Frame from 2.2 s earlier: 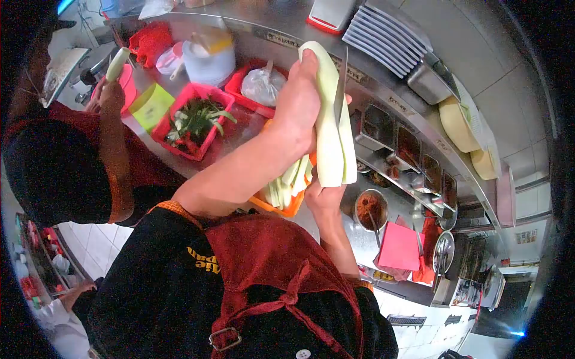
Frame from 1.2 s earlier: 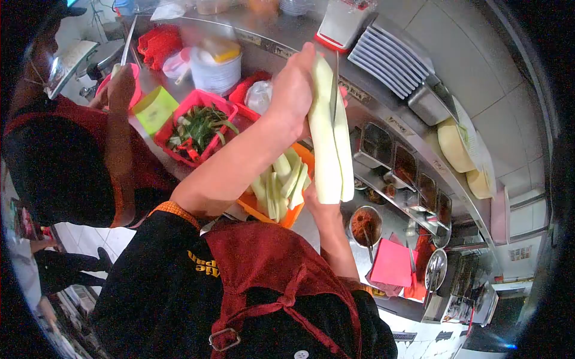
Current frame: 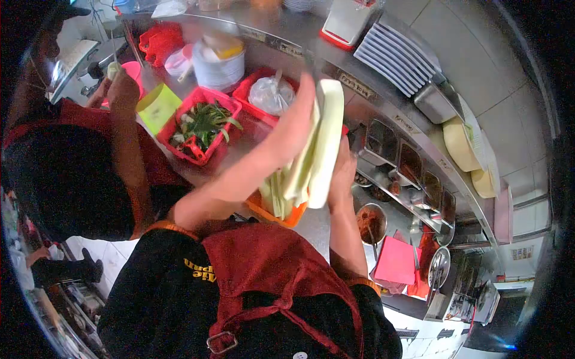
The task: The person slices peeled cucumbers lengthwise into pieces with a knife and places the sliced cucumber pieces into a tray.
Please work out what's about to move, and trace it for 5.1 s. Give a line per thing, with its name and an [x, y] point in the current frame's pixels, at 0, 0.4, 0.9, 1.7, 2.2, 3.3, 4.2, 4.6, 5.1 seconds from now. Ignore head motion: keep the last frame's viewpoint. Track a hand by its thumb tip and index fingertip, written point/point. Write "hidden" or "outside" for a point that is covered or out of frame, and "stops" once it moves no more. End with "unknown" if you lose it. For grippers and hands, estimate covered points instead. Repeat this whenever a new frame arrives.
green-handled knife: [314, 90] [279, 116] [242, 118] [309, 155] [305, 153] [316, 154] [338, 118] [330, 115] [327, 91]
peeled cucumber: [321, 144] [312, 131] [260, 146] [285, 162] [267, 158] [298, 110] [331, 123] [328, 126] [331, 131]
left hand: [310, 84]/[338, 100] [318, 160]/[314, 135] [270, 162]/[268, 130] [281, 177]/[273, 153] [272, 137]/[277, 143] [277, 71]/[300, 79] [304, 86]/[338, 96] [304, 71]/[334, 82] [307, 82]/[337, 96]
right hand: [319, 149]/[330, 139] [323, 146]/[341, 134] [290, 133]/[302, 118] [304, 177]/[305, 183] [306, 177]/[305, 185] [315, 185]/[310, 191] [326, 161]/[322, 149] [319, 156]/[316, 147] [326, 135]/[319, 123]

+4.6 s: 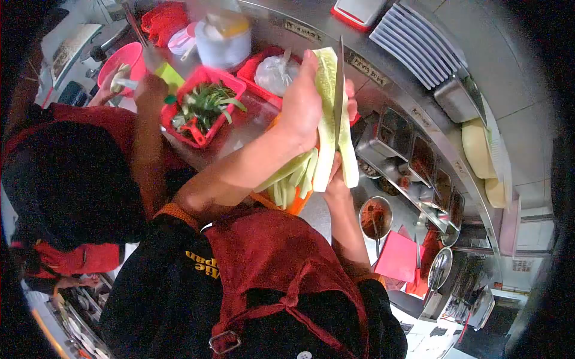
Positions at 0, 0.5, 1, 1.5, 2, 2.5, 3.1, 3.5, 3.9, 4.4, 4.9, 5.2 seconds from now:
green-handled knife: [339, 103] [337, 76] [326, 77] [274, 94] [309, 98] [317, 132] [318, 138] [329, 134] [324, 123] [313, 133] [312, 142] [323, 129]
peeled cucumber: [334, 118] [338, 124] [339, 122] [304, 120] [271, 146] [280, 150] hidden hidden hidden hidden hidden hidden
peeled cucumber half: [286, 171] [286, 171] [286, 171] [286, 171] [286, 171] [286, 171] [289, 160] [285, 132] [284, 123] [276, 83] [277, 75] [288, 88]
left hand: [308, 53]/[344, 66] [312, 65]/[347, 83] [311, 64]/[347, 80] [320, 133]/[316, 97] [278, 152]/[275, 128] [284, 159]/[283, 132] [295, 173]/[290, 153] [303, 125]/[295, 116] [264, 83]/[289, 88] [249, 42]/[281, 41] [247, 23]/[285, 35] [257, 33]/[289, 36]
right hand: [324, 149]/[322, 138] [332, 128]/[326, 112] [334, 112]/[336, 100] [323, 126]/[345, 116] [325, 132]/[341, 127] [317, 162]/[318, 168] [315, 164]/[314, 170] [312, 167]/[313, 168] [307, 156]/[303, 157] [306, 180]/[303, 185] [308, 183]/[304, 185] [310, 177]/[305, 181]

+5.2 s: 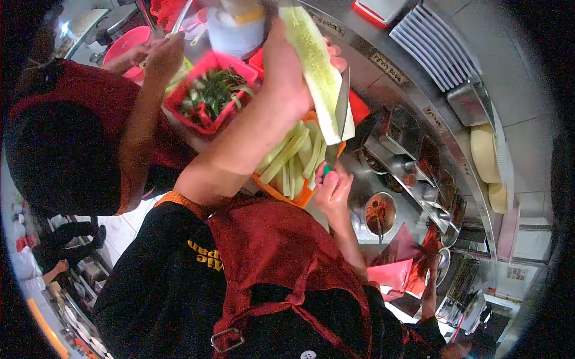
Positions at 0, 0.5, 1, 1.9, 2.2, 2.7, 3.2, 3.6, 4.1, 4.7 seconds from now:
green-handled knife: [341, 121] [348, 99] [348, 91] [346, 63] [340, 46] [302, 47] [269, 107] [329, 92] [334, 128] [338, 134]
peeled cucumber half: [319, 76] [335, 89] [329, 77] [342, 110] [345, 106] [336, 109] [297, 130] [288, 139] [288, 145] [287, 147]
left hand: [286, 18]/[319, 26] [295, 30]/[341, 47] outside/[341, 5] [310, 22]/[354, 43] [309, 24]/[353, 44] [303, 47]/[339, 55] [308, 145]/[301, 110] [296, 146]/[292, 123] [305, 142]/[304, 120] [297, 143]/[289, 118]
right hand: [326, 168]/[319, 172] [334, 154]/[327, 144] [336, 144]/[333, 133] [335, 120]/[337, 103] [341, 104]/[342, 77] [319, 97]/[331, 77] [308, 135]/[318, 124] [335, 128]/[353, 125] [332, 157]/[341, 159] [326, 164]/[333, 168]

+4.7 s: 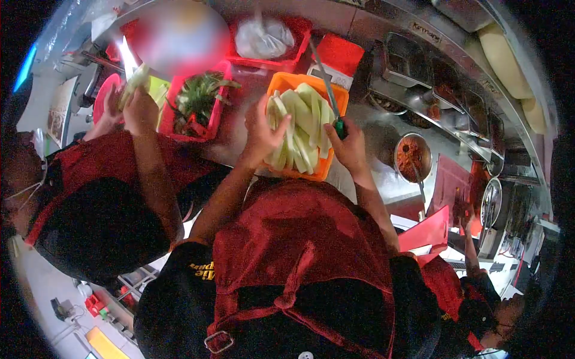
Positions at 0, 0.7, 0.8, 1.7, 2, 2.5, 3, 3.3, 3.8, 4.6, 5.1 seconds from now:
green-handled knife: [328, 90] [323, 96] [321, 99] [319, 96] [324, 96] [346, 79] [344, 89] [318, 98] [325, 76] [334, 94] [322, 87]
peeled cucumber: hidden hidden hidden [305, 111] [302, 114] [281, 88] [280, 101] [273, 94] [268, 89] [289, 104] [279, 62]
left hand: [288, 117]/[267, 95] [299, 96]/[296, 92] [300, 97]/[293, 93] [304, 114]/[310, 95] [297, 121]/[301, 102] [264, 66]/[261, 59] [224, 66]/[249, 59] [229, 60]/[264, 50] [228, 49]/[261, 47] [252, 54]/[285, 48] [225, 33]/[259, 30]
right hand: [326, 127]/[337, 129] [316, 137]/[333, 130] [315, 140]/[333, 130] [319, 140]/[334, 122] [323, 138]/[335, 123] [315, 131]/[325, 113] [318, 133]/[322, 127] [307, 136]/[297, 131] [290, 143]/[307, 132] [310, 146]/[309, 130] [323, 144]/[320, 153]

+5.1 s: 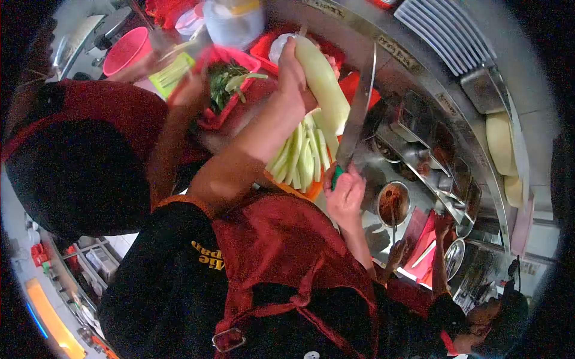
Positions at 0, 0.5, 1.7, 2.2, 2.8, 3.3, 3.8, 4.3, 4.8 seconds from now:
green-handled knife: [356, 121] [360, 123] [349, 131] [353, 115] [358, 98] [339, 80] [321, 66] [332, 83] [329, 127]
peeled cucumber: [323, 84] [333, 82] [334, 83] [345, 103] [351, 129] [351, 128] [333, 128] [289, 149] [306, 140]
left hand: [289, 38]/[319, 49] [300, 32]/[330, 46] [296, 24]/[332, 45] [307, 36]/[340, 50] [319, 49]/[355, 74] [334, 62]/[366, 82] [349, 146]/[338, 99] [301, 162]/[292, 123] [316, 144]/[304, 120]
right hand: [343, 169]/[332, 176] [338, 171]/[335, 175] [335, 176]/[329, 183] [332, 174]/[328, 165] [335, 166]/[336, 147] [342, 145]/[348, 132] [343, 130]/[357, 121] [338, 115]/[343, 113] [321, 152]/[323, 150]

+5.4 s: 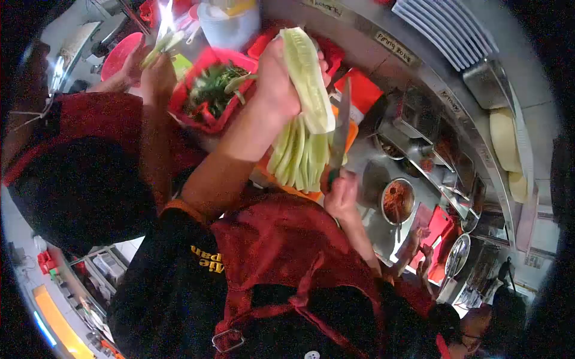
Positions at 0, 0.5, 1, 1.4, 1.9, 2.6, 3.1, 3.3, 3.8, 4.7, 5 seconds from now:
green-handled knife: [340, 135] [336, 133] [349, 114] [359, 101] [352, 99] [342, 76] [300, 120] [294, 153] [277, 184] [339, 116] [326, 109]
peeled cucumber: [308, 81] [317, 76] [336, 95] [348, 124] [346, 120] [350, 136] [341, 158] [340, 157] [324, 168] [307, 141] [303, 145]
left hand: [285, 37]/[310, 49] [295, 31]/[320, 40] [302, 45]/[336, 55] [318, 70]/[355, 81] [305, 48]/[345, 55] [320, 67]/[357, 77] [305, 143]/[327, 111] [354, 171]/[343, 134] [333, 186]/[323, 155] [314, 147]/[305, 121] [306, 151]/[299, 124]
right hand: [333, 178]/[328, 180] [338, 176]/[328, 182] [341, 165]/[330, 172] [340, 156]/[330, 154] [334, 159]/[336, 159] [330, 144]/[337, 117] [345, 155]/[349, 136] [344, 160]/[353, 141] [336, 160]/[350, 139] [342, 149]/[343, 148] [321, 152]/[333, 145]

